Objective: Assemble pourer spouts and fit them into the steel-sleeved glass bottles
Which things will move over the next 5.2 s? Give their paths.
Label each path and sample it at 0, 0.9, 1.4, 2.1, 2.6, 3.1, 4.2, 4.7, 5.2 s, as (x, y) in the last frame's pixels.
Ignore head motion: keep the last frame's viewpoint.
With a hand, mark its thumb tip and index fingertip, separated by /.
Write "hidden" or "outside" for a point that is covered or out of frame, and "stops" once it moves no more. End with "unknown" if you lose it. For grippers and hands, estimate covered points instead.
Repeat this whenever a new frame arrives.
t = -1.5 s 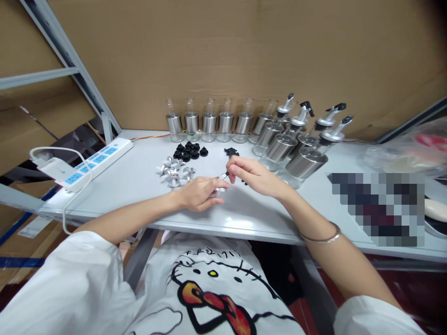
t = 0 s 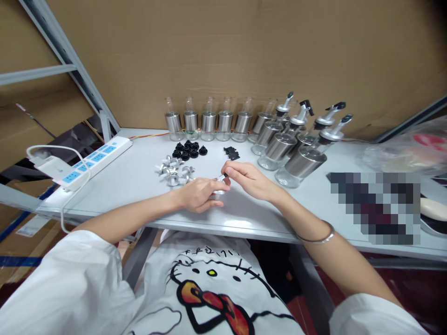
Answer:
silver pourer spout: (220, 183) (222, 184) (221, 184) (221, 174) (224, 172) (222, 171) (230, 170) (232, 172) (234, 171)
left hand: (222, 206)/(229, 191) (222, 204)/(229, 192) (222, 202)/(228, 192) (218, 183)/(227, 166) (199, 138)/(200, 141) (196, 139)/(195, 142) (208, 180)/(211, 181) (211, 183)/(213, 184) (219, 191)/(226, 179)
right hand: (225, 168)/(230, 183) (228, 164)/(238, 184) (222, 173)/(235, 187) (225, 166)/(227, 180) (226, 163)/(222, 170) (225, 163)/(221, 170) (230, 156)/(229, 167) stops

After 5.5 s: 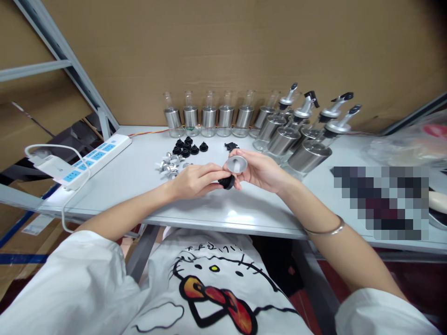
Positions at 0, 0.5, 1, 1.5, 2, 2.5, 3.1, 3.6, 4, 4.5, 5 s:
silver pourer spout: (237, 165) (242, 154) (227, 158) (225, 162) (224, 165) (223, 167) (223, 168) (224, 170) (225, 162) (221, 156) (219, 158)
black ribbed stopper: (227, 181) (219, 164) (214, 159) (215, 162) (215, 165) (215, 166) (215, 169) (215, 170) (221, 167) stops
left hand: (221, 187)/(230, 177) (215, 169)/(218, 161) (213, 164)/(214, 157) (218, 168)/(215, 159) (217, 169)/(215, 164) (216, 167)/(216, 167) (216, 173)/(215, 169) (219, 175)/(216, 171) (214, 173)/(217, 166) (213, 167)/(213, 160) (219, 169)/(217, 157)
right hand: (234, 151)/(231, 163) (248, 140)/(244, 147) (229, 163)/(234, 160) (230, 166)/(224, 164) (225, 169)/(225, 167) (224, 171)/(227, 172) (223, 173)/(226, 173) (223, 171)/(228, 176) (228, 160)/(222, 163) (227, 161)/(217, 156) (224, 168)/(217, 159)

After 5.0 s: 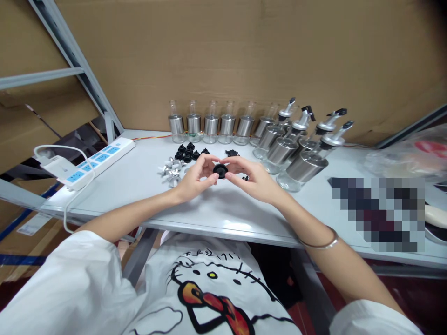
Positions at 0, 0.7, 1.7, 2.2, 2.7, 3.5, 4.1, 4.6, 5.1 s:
silver pourer spout: (221, 165) (224, 162) (223, 165) (223, 166) (220, 167) (222, 167) (222, 167) (223, 171) (221, 174)
black ribbed stopper: (220, 171) (224, 169) (233, 164) (232, 166) (228, 170) (222, 174) (222, 174) (223, 177) (221, 180)
left hand: (220, 175)/(219, 163) (221, 175)/(222, 162) (217, 168)/(219, 168) (220, 168)/(220, 170) (216, 165)/(220, 172) (223, 179)/(224, 166) (223, 180)/(223, 169) (224, 182)/(225, 171) (218, 189)/(220, 175)
right hand: (225, 174)/(219, 165) (228, 176)/(226, 164) (231, 167)/(230, 162) (229, 169)/(232, 166) (233, 176)/(223, 164) (224, 179)/(221, 168) (224, 181)/(221, 170) (225, 184)/(221, 175) (226, 188)/(224, 181)

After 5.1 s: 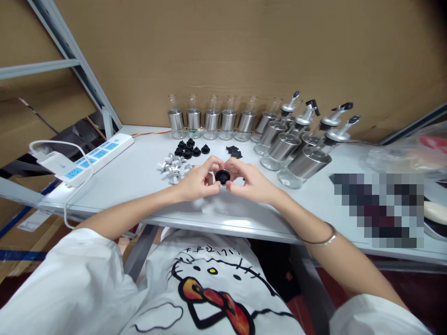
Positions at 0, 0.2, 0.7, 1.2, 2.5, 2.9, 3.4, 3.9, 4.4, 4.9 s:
left hand: (218, 186)/(220, 172) (218, 187)/(220, 174) (216, 187)/(218, 177) (216, 187)/(218, 177) (220, 185)/(211, 177) (222, 179)/(217, 170) (226, 180)/(225, 164) (225, 178)/(229, 164) (219, 178)/(225, 172) (223, 183)/(228, 176)
right hand: (227, 184)/(225, 177) (227, 185)/(227, 179) (226, 187)/(225, 182) (226, 186)/(224, 180) (228, 186)/(227, 176) (226, 183)/(227, 169) (224, 178)/(234, 171) (229, 170)/(231, 169) (247, 152)/(239, 152) (247, 163)/(238, 159)

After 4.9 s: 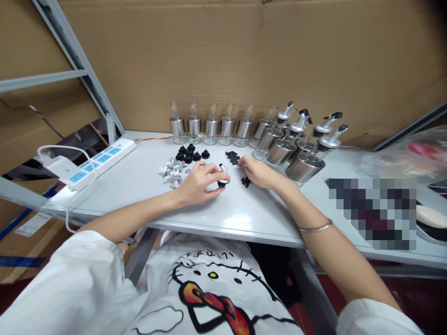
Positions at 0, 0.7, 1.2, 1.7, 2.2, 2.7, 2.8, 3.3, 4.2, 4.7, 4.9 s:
black spout flip lever: hidden (227, 182) (224, 187) (228, 164) (226, 162) (225, 162) stops
left hand: (223, 187)/(227, 180) (223, 185)/(226, 176) (219, 184)/(224, 178) (217, 186)/(225, 181) (217, 186)/(227, 182) (221, 187)/(225, 151) (222, 187)/(227, 153) (226, 189)/(224, 151) (225, 186)/(224, 154) stops
right hand: (246, 168)/(237, 164) (233, 178)/(225, 183) (228, 186)/(223, 189) (235, 168)/(234, 170) (233, 166)/(233, 171) (231, 168)/(232, 171) (231, 169)/(231, 173) (231, 167)/(232, 169) (223, 182)/(218, 159) (225, 181)/(219, 164) (224, 180)/(219, 165)

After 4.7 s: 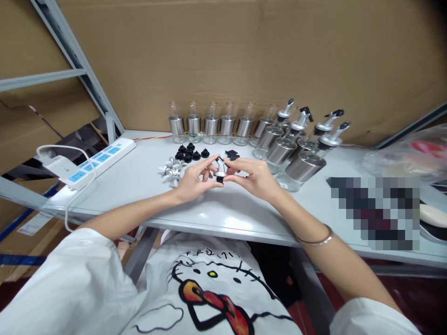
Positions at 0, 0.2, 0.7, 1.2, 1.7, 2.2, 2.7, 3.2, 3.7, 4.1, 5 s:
black ribbed stopper: (219, 180) (220, 180) (218, 177) (219, 177) (218, 177) (219, 177) (220, 179) (221, 177) (219, 179) (224, 174) (236, 162)
black spout flip lever: (222, 162) (222, 162) (222, 160) (221, 161) (221, 161) (221, 160) (222, 161) (222, 161) (225, 163) (223, 170) (220, 171)
left hand: (224, 185)/(222, 155) (224, 185)/(223, 154) (224, 183)/(221, 152) (223, 186)/(220, 155) (223, 185)/(220, 153) (222, 185)/(219, 153) (222, 186)/(220, 156) (224, 185)/(225, 167) (222, 184)/(220, 164) (219, 169)/(217, 167) (218, 174)/(223, 169)
right hand: (224, 180)/(218, 163) (223, 179)/(218, 164) (222, 176)/(228, 170) (221, 176)/(229, 173) (221, 175)/(225, 170) (221, 176)/(228, 167) (222, 178)/(231, 170) (224, 173)/(230, 177) (221, 180)/(220, 156) (224, 177)/(211, 164) (232, 168)/(226, 157)

